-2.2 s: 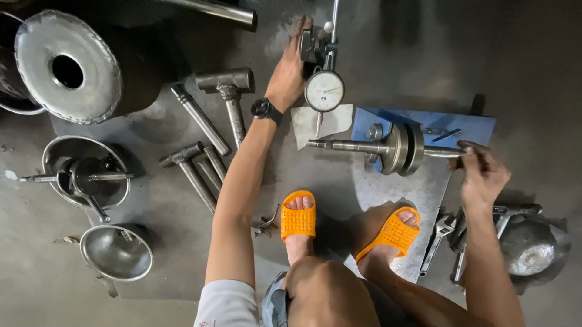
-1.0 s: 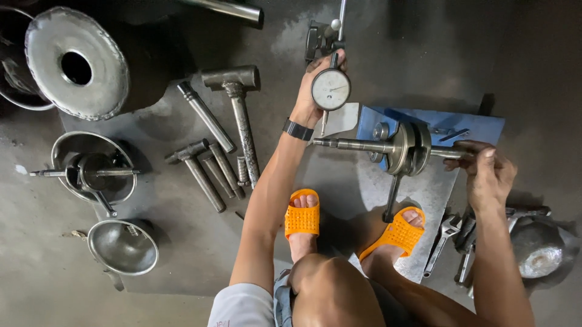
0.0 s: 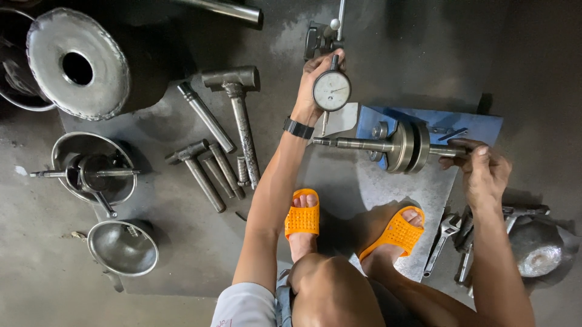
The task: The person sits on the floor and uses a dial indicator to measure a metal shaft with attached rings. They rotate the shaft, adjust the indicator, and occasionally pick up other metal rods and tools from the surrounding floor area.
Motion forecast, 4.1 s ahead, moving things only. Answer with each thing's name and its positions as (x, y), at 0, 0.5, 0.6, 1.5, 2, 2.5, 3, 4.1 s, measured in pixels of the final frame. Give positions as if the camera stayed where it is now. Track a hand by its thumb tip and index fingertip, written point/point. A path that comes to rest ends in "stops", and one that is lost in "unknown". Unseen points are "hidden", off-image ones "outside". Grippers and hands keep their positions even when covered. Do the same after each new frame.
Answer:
left hand: (334, 57)/(342, 50) (323, 56)/(339, 59) (299, 70)/(321, 68) (292, 76)/(314, 81) (319, 66)/(307, 84) (316, 61)/(306, 20) (316, 63)/(307, 23) (311, 68)/(315, 80)
right hand: (476, 142)/(462, 146) (478, 148)/(488, 155) (473, 145)/(471, 149) (456, 157)/(460, 132) (455, 153)/(454, 148) (468, 149)/(468, 144) (455, 157)/(455, 146) (468, 150)/(464, 147)

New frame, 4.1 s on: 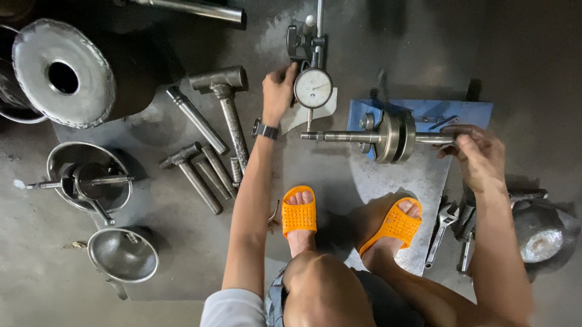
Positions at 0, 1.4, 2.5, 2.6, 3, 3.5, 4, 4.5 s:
left hand: (296, 64)/(301, 76) (281, 71)/(302, 68) (315, 166)/(323, 168) (297, 146)/(303, 146) (281, 67)/(301, 74) (303, 64)/(297, 81) (281, 69)/(288, 19) (291, 68)/(291, 19)
right hand: (456, 137)/(452, 135) (444, 145)/(441, 139) (452, 133)/(445, 127) (454, 131)/(455, 134) (438, 149)/(443, 135) (453, 130)/(444, 136) (445, 143)/(443, 133) (447, 144)/(447, 136)

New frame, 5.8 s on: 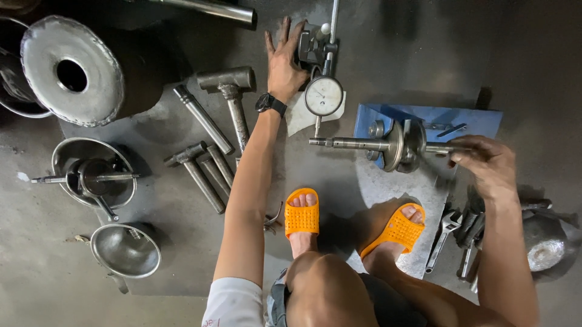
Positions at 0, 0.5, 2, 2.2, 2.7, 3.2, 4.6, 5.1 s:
left hand: (305, 68)/(301, 21) (305, 66)/(301, 22) (303, 69)/(302, 22) (301, 70)/(301, 21) (303, 68)/(301, 22) (302, 70)/(300, 22) (294, 105)/(280, 80) (357, 146)/(357, 144)
right hand: (451, 158)/(455, 144) (466, 146)/(457, 147) (457, 153)/(454, 138) (472, 146)/(471, 144) (445, 159)/(453, 142) (463, 148)/(465, 146) (452, 148)/(450, 148) (449, 143)/(450, 152)

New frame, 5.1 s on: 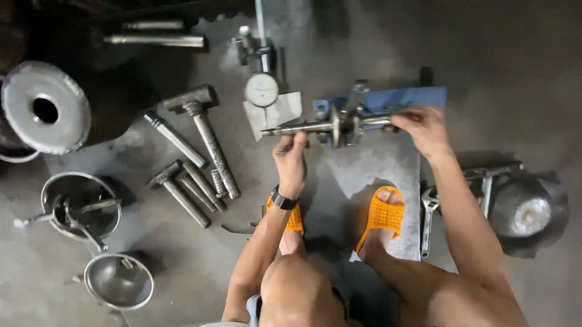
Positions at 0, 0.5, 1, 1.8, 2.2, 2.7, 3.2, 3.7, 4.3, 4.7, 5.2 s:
steel crankshaft with connecting rod: (344, 124) (405, 169) (457, 191) outside outside (473, 176) (357, 133) (352, 128) stops
left hand: (305, 131)/(305, 130) (352, 142)/(375, 143) (542, 159)/(532, 169) (413, 162)/(417, 141) (418, 176)/(423, 160) (422, 168)/(415, 168) (315, 146)/(317, 144) (310, 138)/(314, 142) (320, 167)/(317, 154) (323, 185)/(324, 176) (325, 182)/(327, 174)
right hand: (389, 115)/(393, 124) (439, 204)/(459, 165) (465, 164)/(430, 151) outside (564, 225)/outside (499, 211)/(505, 174) (393, 133)/(393, 122) (381, 130)/(381, 119) (406, 111)/(398, 128) (399, 122)/(399, 126) (398, 132)/(398, 117)

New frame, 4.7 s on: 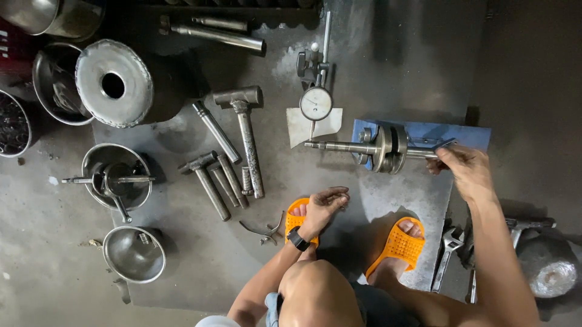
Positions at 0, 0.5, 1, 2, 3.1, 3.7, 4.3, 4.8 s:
steel crankshaft with connecting rod: (389, 150) (389, 149) (389, 149) (389, 150) (410, 161) (475, 195) (403, 158) (388, 151)
left hand: (346, 200)/(348, 191) (349, 197)/(351, 190) (348, 197)/(351, 189) (348, 196)/(350, 189) (286, 174)/(287, 174) (430, 108)/(479, 138) (365, 165)/(364, 161) (354, 154)/(353, 151)
right hand: (435, 153)/(434, 157) (432, 163)/(435, 148) (438, 154)/(435, 154) (436, 157)/(436, 152) (400, 178)/(398, 167) outside (450, 162)/(460, 150) (429, 161)/(434, 148)

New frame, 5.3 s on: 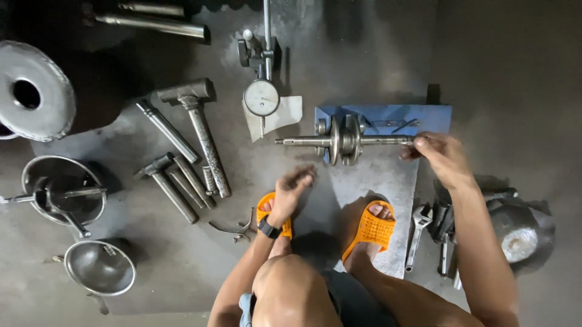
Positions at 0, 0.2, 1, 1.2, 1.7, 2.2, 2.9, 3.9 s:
dial indicator on magnetic stand: (261, 90) (261, 90) (261, 90) (261, 90) (261, 90) (261, 90) (264, 92) (305, 90)
left hand: (313, 176)/(312, 167) (318, 189)/(318, 180) (316, 190)/(320, 182) (316, 189)/(320, 182) (315, 189)/(319, 182) (315, 189)/(319, 183) (249, 69)/(257, 45) (294, 71)/(285, 32)
right hand: (410, 138)/(407, 143) (412, 134)/(407, 146) (414, 144)/(410, 130) (413, 142)/(410, 140) (414, 140)/(413, 134) (406, 156)/(409, 129) (413, 143)/(416, 137) (412, 144)/(414, 137)

